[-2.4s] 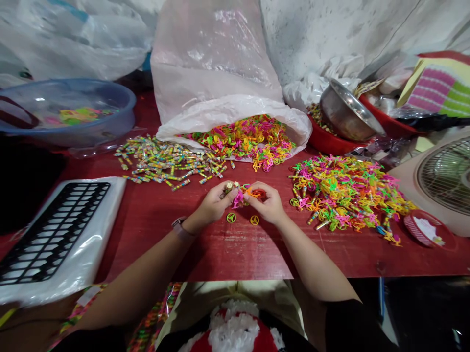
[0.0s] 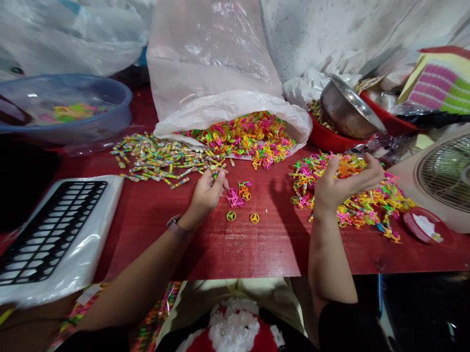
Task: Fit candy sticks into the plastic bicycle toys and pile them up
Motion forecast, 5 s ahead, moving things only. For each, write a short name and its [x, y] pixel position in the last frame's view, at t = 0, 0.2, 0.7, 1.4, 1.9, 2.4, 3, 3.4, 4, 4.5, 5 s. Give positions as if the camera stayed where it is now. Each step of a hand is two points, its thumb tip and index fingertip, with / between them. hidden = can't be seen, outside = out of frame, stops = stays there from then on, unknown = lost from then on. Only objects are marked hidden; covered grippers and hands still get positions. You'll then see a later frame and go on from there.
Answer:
pink plastic bicycle toy: [234, 198] [234, 198] [251, 184] [248, 188] [246, 188] hidden hidden hidden hidden hidden hidden
pink, green and orange bicycle toy: [244, 191] [244, 191] [244, 191] [244, 191] [244, 191] [244, 191] [253, 185] [233, 197] [237, 192] stops
small bunch of wrapped candy sticks: [216, 175] [223, 178] [230, 183] [228, 194] [230, 195] [220, 195] [222, 195] [225, 197] [228, 195] [232, 199] [233, 199]
left hand: [226, 171]/[226, 174] [234, 178]/[232, 182] [238, 184]/[234, 188] [245, 192]/[245, 193] [242, 193]/[245, 196] [229, 181]/[225, 178] [224, 172]/[224, 184] [222, 173]/[223, 187] [231, 177]/[227, 185] [233, 179]/[227, 190] [231, 179]/[226, 190]
right hand: [333, 158]/[354, 152] [238, 198]/[243, 194] [252, 186]/[254, 180] [249, 186]/[245, 179] [245, 188]/[242, 182] [316, 161]/[328, 150] [249, 187]/[253, 183] [234, 196]/[236, 196] [241, 190]/[242, 190] [242, 190]/[248, 194] [243, 191]/[247, 194]

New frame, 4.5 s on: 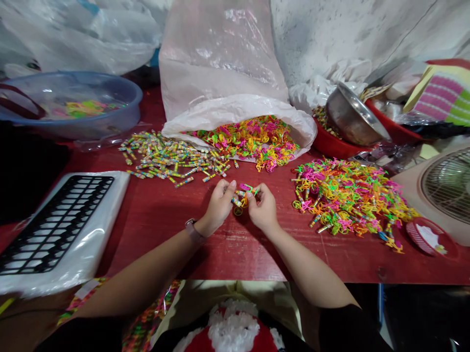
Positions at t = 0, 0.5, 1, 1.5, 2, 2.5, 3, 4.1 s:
left hand: [238, 180]/[231, 191] [236, 180]/[230, 191] [238, 179]/[233, 189] [239, 182]/[234, 188] [240, 182]/[234, 192] [240, 180]/[234, 191] [240, 182]/[235, 193] [242, 183]/[242, 180]
right hand: [246, 192]/[252, 196] [247, 192]/[251, 196] [248, 191]/[251, 195] [247, 192]/[251, 196] [246, 191]/[253, 196] [245, 191]/[252, 195] [248, 192]/[253, 197] [270, 168]/[270, 167]

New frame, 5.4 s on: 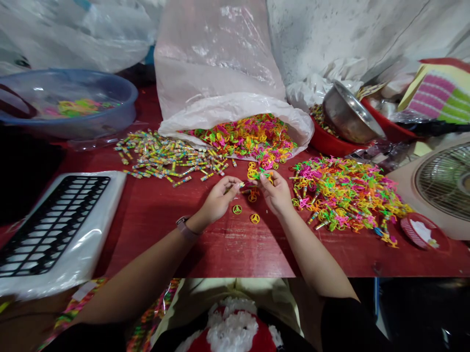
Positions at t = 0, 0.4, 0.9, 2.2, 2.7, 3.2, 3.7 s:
small bunch of wrapped candy sticks: [236, 187] [238, 196] [238, 198] [236, 193] hidden hidden hidden
green bicycle toy with yellow wheels: [260, 177] [247, 185] [244, 187] [244, 183] [270, 196] hidden hidden
orange-yellow bicycle toy piece: [252, 167] [252, 167] [252, 167] [252, 167] [252, 167] [252, 167] [257, 178]
left hand: [243, 185]/[241, 185] [247, 191]/[240, 195] [246, 191]/[240, 195] [241, 184]/[236, 192] [201, 182]/[197, 174] [209, 181]/[204, 171] [222, 175]/[220, 171]
right hand: [260, 177]/[262, 177] [250, 185]/[250, 183] [247, 187]/[246, 186] [245, 184]/[248, 187] [276, 199]/[279, 200] [250, 177]/[248, 165] [255, 183]/[257, 171]

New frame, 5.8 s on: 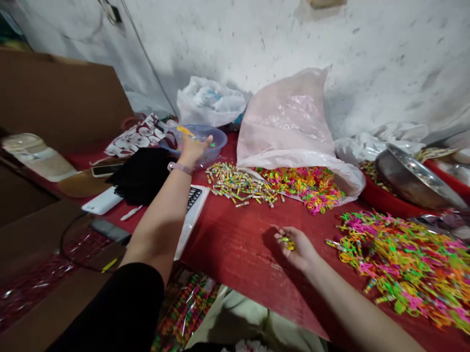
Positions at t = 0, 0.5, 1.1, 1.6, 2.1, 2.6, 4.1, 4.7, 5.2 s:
wrapped candy stick: hidden [238, 225] [271, 223] [285, 219] [282, 224] [283, 221] hidden hidden hidden
green and pink bicycle toy: hidden hidden hidden [310, 215] [293, 221] [308, 224] hidden hidden hidden
pink bicycle toy with a yellow wheel: hidden hidden hidden [319, 232] [299, 249] stops

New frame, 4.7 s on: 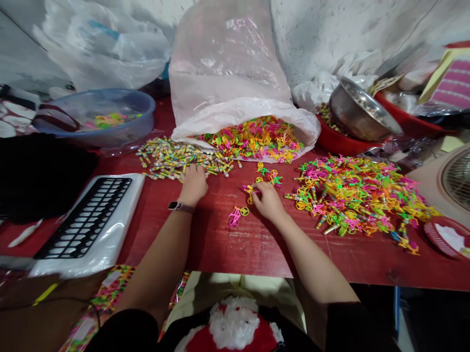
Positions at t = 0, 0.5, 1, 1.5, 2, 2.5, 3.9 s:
yellow and pink bicycle toy: [250, 192] [257, 186] [256, 187] [258, 186] [261, 188] [258, 189] [258, 190]
handful of wrapped candy sticks: hidden hidden hidden [197, 178] [192, 180] [190, 181] [174, 176]
left hand: [205, 176]/[204, 172] [203, 181]/[202, 174] [187, 168]/[181, 158] [201, 178]/[194, 181] [192, 182]/[195, 176] [186, 185]/[185, 175] [176, 182]/[177, 177]
right hand: [253, 193]/[250, 191] [261, 184]/[261, 186] [261, 185]/[262, 187] [262, 183]/[264, 188] [266, 181]/[268, 187] [262, 183]/[264, 188] [259, 186]/[261, 191]

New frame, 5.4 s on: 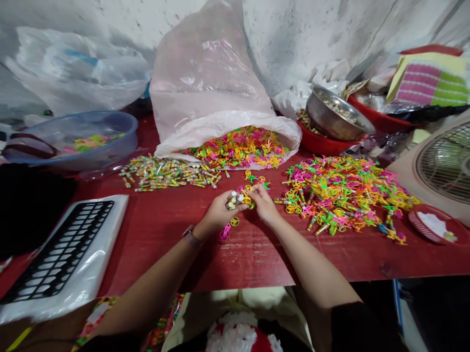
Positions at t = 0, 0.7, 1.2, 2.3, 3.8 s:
yellow and pink bicycle toy: [247, 197] [242, 200] [242, 200] [241, 196] [245, 212]
handful of wrapped candy sticks: [234, 199] [223, 201] [222, 200] [211, 196] [215, 221]
left hand: [249, 208]/[242, 200] [242, 207]/[233, 203] [238, 200]/[231, 202] [231, 195]/[223, 201] [231, 213]/[228, 209]
right hand: [248, 190]/[251, 194] [246, 194]/[249, 195] [253, 188]/[255, 191] [246, 193]/[256, 193] [247, 216]/[250, 217]

